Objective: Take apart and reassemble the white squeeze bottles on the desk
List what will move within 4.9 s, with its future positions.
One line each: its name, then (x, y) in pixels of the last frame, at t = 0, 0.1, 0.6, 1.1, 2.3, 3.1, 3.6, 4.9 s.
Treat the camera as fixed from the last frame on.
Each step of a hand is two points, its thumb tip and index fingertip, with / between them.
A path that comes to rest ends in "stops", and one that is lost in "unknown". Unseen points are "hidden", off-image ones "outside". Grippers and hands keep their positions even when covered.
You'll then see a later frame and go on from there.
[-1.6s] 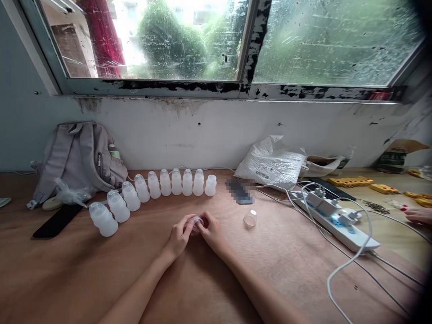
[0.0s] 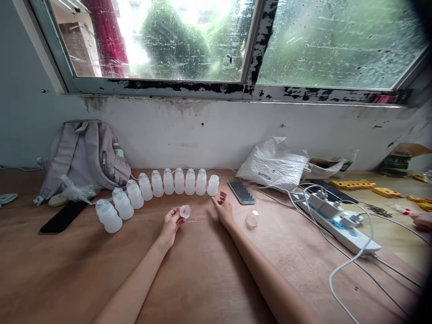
white squeeze bottle: (213, 185) (213, 185) (214, 191) (199, 211) (200, 211) (200, 212) (198, 216) (187, 239)
white screw collar: (185, 212) (184, 211) (182, 208) (183, 210) (183, 211) (184, 209) (184, 211) (177, 226)
right hand: (213, 197)/(218, 192) (211, 194)/(219, 186) (213, 198)/(219, 193) (204, 215)/(204, 204) (205, 217)/(205, 204) (206, 210)/(204, 210) (206, 209)/(206, 215) (186, 238)/(185, 242)

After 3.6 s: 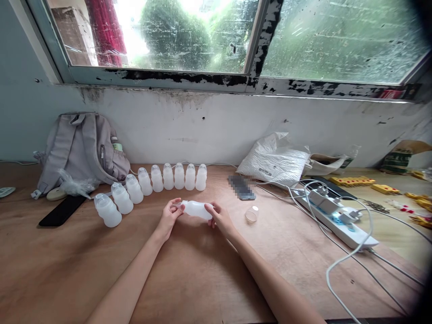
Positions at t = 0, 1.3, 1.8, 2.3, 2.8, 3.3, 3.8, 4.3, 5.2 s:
white squeeze bottle: (198, 211) (187, 233) (183, 218) (192, 228) (197, 231) (198, 231) (195, 215) (194, 210) (213, 179)
white screw collar: (184, 206) (177, 220) (185, 200) (199, 211) (206, 216) hidden hidden hidden hidden
clear nozzle tip: (178, 204) hidden (185, 192) (203, 205) hidden hidden hidden hidden hidden
clear plastic cap: (252, 214) (252, 214) (252, 214) (222, 196) (210, 208) (207, 214) (200, 199) (195, 199) (215, 170)
left hand: (184, 205)/(182, 199) (180, 210)/(178, 207) (180, 202)/(188, 206) (202, 223)/(199, 212) (206, 231)/(204, 219) (207, 230)/(197, 215) (200, 216)/(193, 206) (197, 215)/(192, 202) (189, 212)/(187, 206)
right hand: (207, 204)/(206, 210) (186, 232)/(185, 236) (220, 200)/(219, 200) (225, 193)/(224, 191) (213, 202)/(209, 201) (210, 206)/(207, 206) (202, 211)/(194, 204) (192, 226)/(194, 208) (211, 187)/(212, 183)

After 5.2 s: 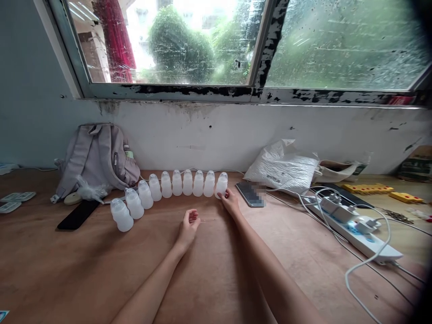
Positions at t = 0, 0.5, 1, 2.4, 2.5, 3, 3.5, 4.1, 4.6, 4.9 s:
white squeeze bottle: (122, 216) (122, 216) (122, 216) (122, 216) (122, 216) (122, 216) (160, 222) (208, 230) (210, 231) (212, 231)
clear plastic cap: (117, 205) (117, 205) (117, 205) (117, 205) (117, 205) (117, 205) (163, 213) (219, 222) (222, 224) (225, 222)
left hand: (199, 218)/(197, 212) (194, 207)/(185, 196) (195, 208)/(186, 198) (194, 208)/(186, 198) (193, 208)/(186, 199) (147, 230)/(138, 219) unknown
right hand: (220, 193)/(220, 189) (218, 197)/(226, 188) (215, 205)/(230, 196) (219, 193)/(228, 186) (224, 195)/(228, 191) (220, 211)/(216, 209) (221, 210)/(217, 209) (215, 213)/(217, 225) (222, 215)/(223, 226) (225, 212)/(225, 224)

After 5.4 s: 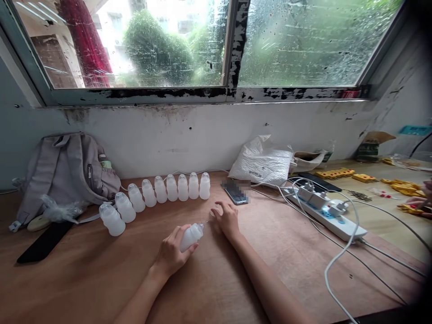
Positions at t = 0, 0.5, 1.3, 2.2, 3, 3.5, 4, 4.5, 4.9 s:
white squeeze bottle: (190, 238) (187, 234) (187, 258) (182, 249) (149, 239) (100, 238) stops
white screw collar: (198, 229) (195, 223) (197, 231) (201, 227) (197, 220) (196, 231) (195, 231) (186, 230) (156, 221)
clear nozzle tip: (203, 226) (199, 218) (200, 223) hidden (202, 218) (199, 223) (197, 228) (190, 229) (189, 223)
left hand: (194, 244)/(191, 227) (192, 240)/(187, 225) (192, 256)/(199, 251) (183, 232)/(198, 241) (151, 245)/(149, 226) (110, 239)/(91, 233) (173, 246)/(169, 225) (191, 236)/(189, 227) (158, 221)/(154, 215)
right hand: (215, 206)/(217, 202) (194, 219)/(193, 210) (193, 229)/(187, 231) (199, 215)/(198, 221) (203, 212)/(200, 211) (195, 222)/(198, 225) (192, 227)/(196, 227) (191, 223)/(192, 227) (192, 223)/(192, 216)

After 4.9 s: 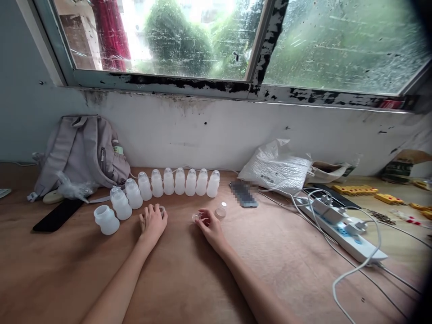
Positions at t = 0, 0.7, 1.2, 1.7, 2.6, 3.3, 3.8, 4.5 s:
clear nozzle tip: (196, 218) (187, 212) stops
white squeeze bottle: (121, 203) (121, 203) (123, 207) (176, 211) (191, 228) (192, 224) (195, 225) (195, 238)
clear plastic cap: (116, 193) (116, 193) (117, 193) (174, 204) (198, 204) (200, 201) (198, 201) (214, 196)
white collar with clear nozzle: hidden hidden hidden hidden (197, 210) (198, 207) (196, 207) (204, 215)
left hand: (164, 212)/(160, 205) (160, 206)/(161, 196) (125, 191)/(106, 180) (181, 204)/(176, 195) (198, 225)/(201, 227) (196, 221)/(203, 223) (204, 227)/(198, 215) (198, 231)/(211, 225)
right hand: (198, 219)/(199, 212) (191, 211)/(192, 202) (200, 206)/(203, 197) (205, 204)/(206, 198) (203, 201)/(197, 206) (205, 197)/(195, 200) (203, 198)/(196, 200) (218, 193)/(216, 190)

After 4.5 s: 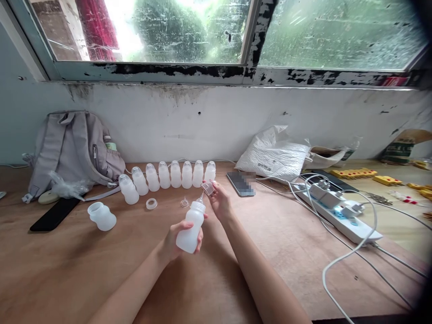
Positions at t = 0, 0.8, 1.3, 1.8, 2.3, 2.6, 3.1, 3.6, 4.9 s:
white squeeze bottle: (191, 229) (184, 217) (186, 217) (189, 223) (184, 230) (175, 230) (184, 227) (187, 228) (116, 203)
clear plastic cap: (208, 187) (216, 197) stops
white collar with clear nozzle: (198, 206) (184, 197) (186, 198) (193, 200) (193, 202) (186, 204) (195, 204) stops
left hand: (191, 222)/(205, 215) (187, 210)/(192, 206) (190, 211)/(193, 208) (198, 223)/(196, 215) (185, 224)/(197, 224) (172, 224)/(187, 225) (181, 206)/(202, 216) (187, 210)/(200, 217) (121, 194)/(114, 189)
right hand: (213, 183)/(210, 181) (214, 196)/(216, 192) (215, 193)/(218, 192) (186, 198)/(185, 198) (187, 202)/(186, 207) (191, 211)/(182, 205) (199, 195)/(197, 198) (197, 196)/(198, 200) (198, 198)/(197, 197)

